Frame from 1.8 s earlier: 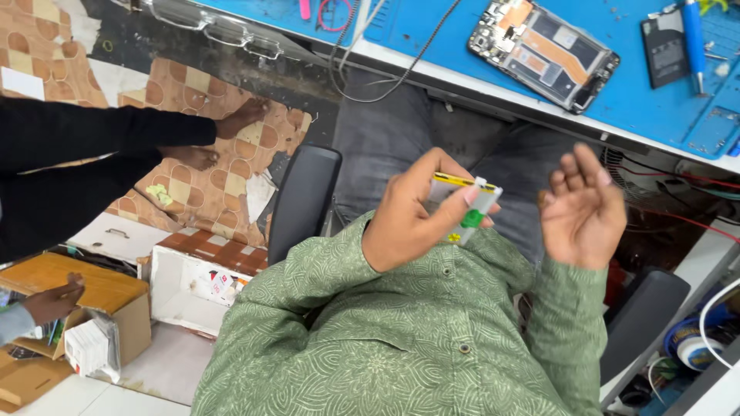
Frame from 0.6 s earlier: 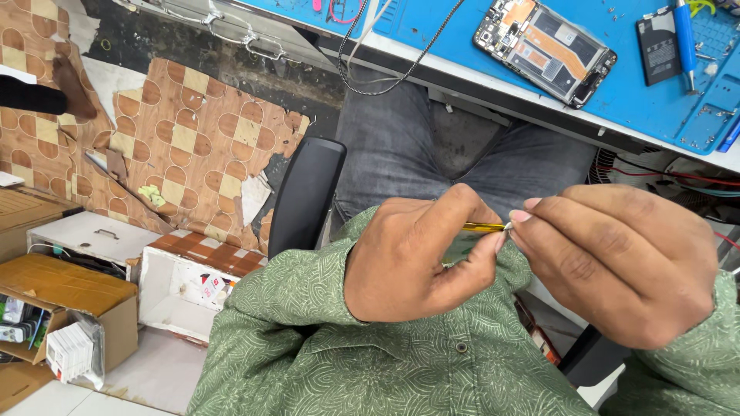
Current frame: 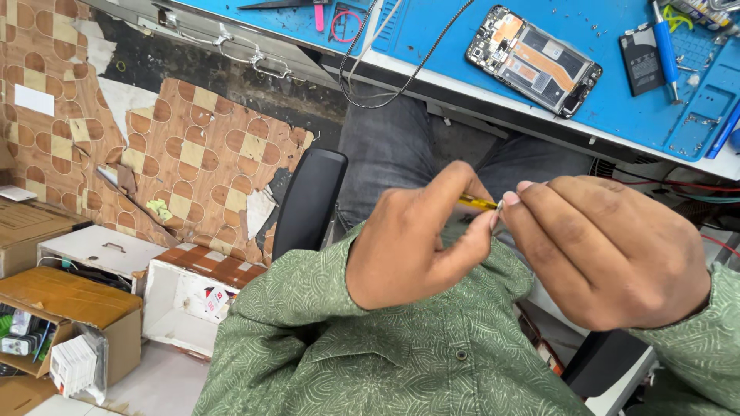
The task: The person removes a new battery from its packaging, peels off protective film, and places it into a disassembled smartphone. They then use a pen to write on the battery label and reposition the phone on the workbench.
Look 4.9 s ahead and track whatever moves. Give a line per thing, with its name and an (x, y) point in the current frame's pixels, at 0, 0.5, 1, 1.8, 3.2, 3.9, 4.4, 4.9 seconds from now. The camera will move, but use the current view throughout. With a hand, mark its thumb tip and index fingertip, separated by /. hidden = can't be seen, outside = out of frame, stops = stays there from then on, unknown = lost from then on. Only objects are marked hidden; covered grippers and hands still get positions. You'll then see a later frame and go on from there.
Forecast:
white and yellow phone battery: (476, 206) (468, 205) (472, 193) (473, 184) (478, 192) (479, 194) (483, 217) (507, 234)
small white protective film piece: (498, 208) (499, 201) (499, 194) (498, 182) (496, 188) (500, 192) (515, 204) (518, 231)
left hand: (490, 220)/(476, 200) (489, 212)/(472, 196) (488, 207)/(472, 189) (492, 197)/(474, 175) (490, 203)/(471, 182) (492, 205)/(471, 189) (499, 227)/(482, 209) (491, 245)/(489, 235)
right hand: (516, 210)/(513, 189) (514, 209)/(524, 188) (519, 210)/(510, 180) (504, 191)/(509, 169) (504, 196)/(513, 174) (509, 188)/(512, 179) (529, 209)/(526, 195) (534, 242)/(529, 236)

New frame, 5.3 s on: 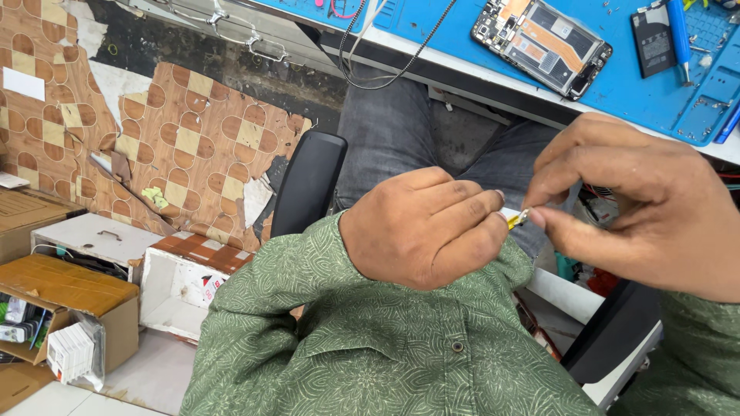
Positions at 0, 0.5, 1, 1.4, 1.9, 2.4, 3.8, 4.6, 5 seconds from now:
white and yellow phone battery: (510, 218) (477, 225) (468, 250) (462, 242) (413, 206) (427, 209) (467, 197) (493, 195) (491, 185)
small white protective film piece: (523, 215) (513, 221) (496, 245) (518, 171) (597, 131) stops
left hand: (492, 236)/(491, 220) (503, 259)/(496, 224) (491, 281)/(486, 252) (476, 258)/(482, 234) (431, 200)/(427, 185) (443, 200)/(441, 186) (468, 206)/(467, 182) (479, 207)/(486, 195) (478, 198)/(484, 182)
right hand: (536, 224)/(537, 207) (526, 231)/(524, 210) (507, 254)/(503, 228) (523, 173)/(529, 166) (614, 127)/(601, 125) (606, 162)/(607, 147) (485, 202)/(499, 176) (503, 191)/(516, 190) (502, 176)/(513, 176)

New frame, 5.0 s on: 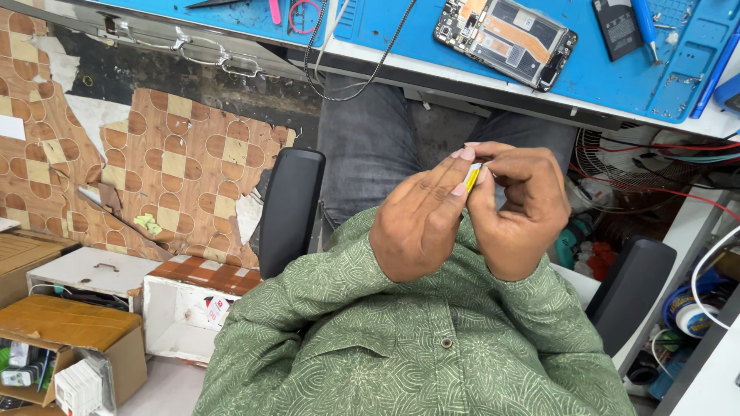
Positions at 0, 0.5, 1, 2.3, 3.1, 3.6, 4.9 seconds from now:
white and yellow phone battery: (472, 178) (463, 169) (461, 175) (639, 72) (544, 29) (530, 48) (471, 166)
disassembled smartphone: (505, 40) (505, 40) (505, 40) (505, 40) (505, 40) (476, 55) (444, 140)
left hand: (460, 193)/(462, 177) (454, 182)/(452, 172) (456, 190)/(449, 182) (480, 112)/(502, 90) (466, 82)/(482, 76) (461, 62)/(461, 54) (427, 148)/(439, 116)
right hand: (483, 167)/(493, 167) (478, 160)/(482, 156) (476, 167)/(476, 157) (593, 125)/(649, 57) (539, 49)/(539, 13) (521, 71)/(526, 28) (474, 158)/(485, 148)

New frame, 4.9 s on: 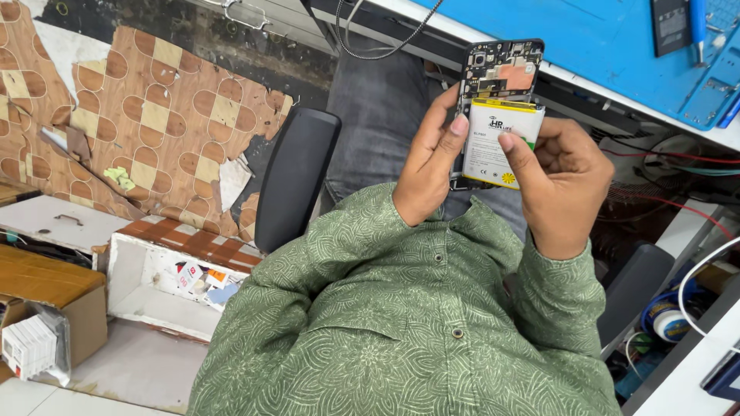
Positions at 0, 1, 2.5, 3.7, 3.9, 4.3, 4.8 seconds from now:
white and yellow phone battery: (502, 143) (496, 142) (496, 147) (499, 148) (499, 147) (488, 146) (476, 145)
left hand: (459, 120)/(472, 89) (460, 119)/(473, 85) (464, 121)/(473, 85) (458, 121)/(472, 84) (458, 121)/(472, 80) (453, 123)/(461, 81) (468, 137)/(456, 84)
right hand: (507, 136)/(518, 128) (501, 135)/(510, 126) (500, 139)/(508, 133) (504, 140)/(513, 133) (503, 141)/(512, 134) (494, 139)/(501, 132) (483, 138)/(488, 124)

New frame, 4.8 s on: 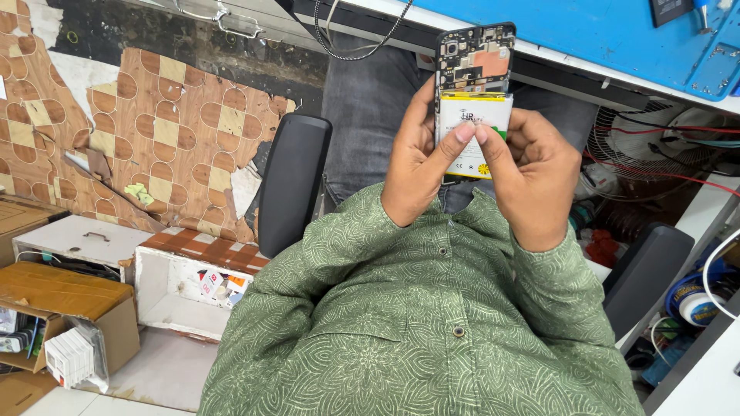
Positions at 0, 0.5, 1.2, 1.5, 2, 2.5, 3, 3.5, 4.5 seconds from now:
white and yellow phone battery: (474, 136) (447, 116) (431, 110) (430, 111) (441, 125) (450, 142) (458, 167) (456, 161) (476, 150)
disassembled smartphone: (474, 102) (444, 90) (426, 85) (425, 85) (440, 95) (453, 108) (464, 133) (464, 128) (487, 119)
left hand: (465, 129)/(450, 76) (456, 123)/(424, 59) (438, 117)/(403, 56) (440, 112)/(404, 53) (445, 129)/(413, 63) (453, 147)/(426, 84) (460, 172)/(435, 108) (457, 163)/(433, 95) (479, 169)/(454, 90)
right hand: (480, 129)/(484, 114) (460, 168)/(486, 106) (422, 192)/(460, 114) (423, 180)/(448, 116) (472, 169)/(506, 135) (461, 178)/(471, 174) (507, 155)/(490, 127) (494, 167)/(481, 145) (518, 129)/(492, 112)

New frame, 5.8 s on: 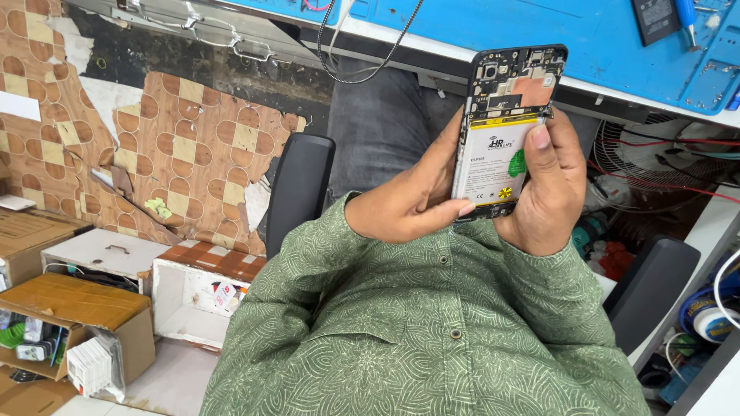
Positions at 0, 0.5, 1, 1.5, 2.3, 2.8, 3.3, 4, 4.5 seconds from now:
white and yellow phone battery: (495, 161) (449, 176) (463, 210) (459, 213) (456, 211) (453, 207) (453, 205) (447, 207) (444, 202)
disassembled smartphone: (504, 131) (454, 150) (472, 185) (475, 189) (479, 192) (480, 191) (479, 190) (474, 190) (470, 185)
left hand: (466, 209)/(470, 110) (434, 150)/(436, 143) (450, 194)/(442, 175) (474, 203)/(455, 178) (483, 206)/(457, 179) (485, 206)/(458, 176) (484, 203)/(454, 174) (480, 204)/(451, 179) (479, 199)/(448, 176)
right hand: (544, 131)/(521, 114) (500, 160)/(478, 133) (499, 187)/(494, 168) (505, 188)/(503, 176) (505, 201)/(506, 183) (505, 199)/(505, 185) (506, 196)/(506, 178) (498, 198)/(501, 181) (492, 195)/(493, 173)

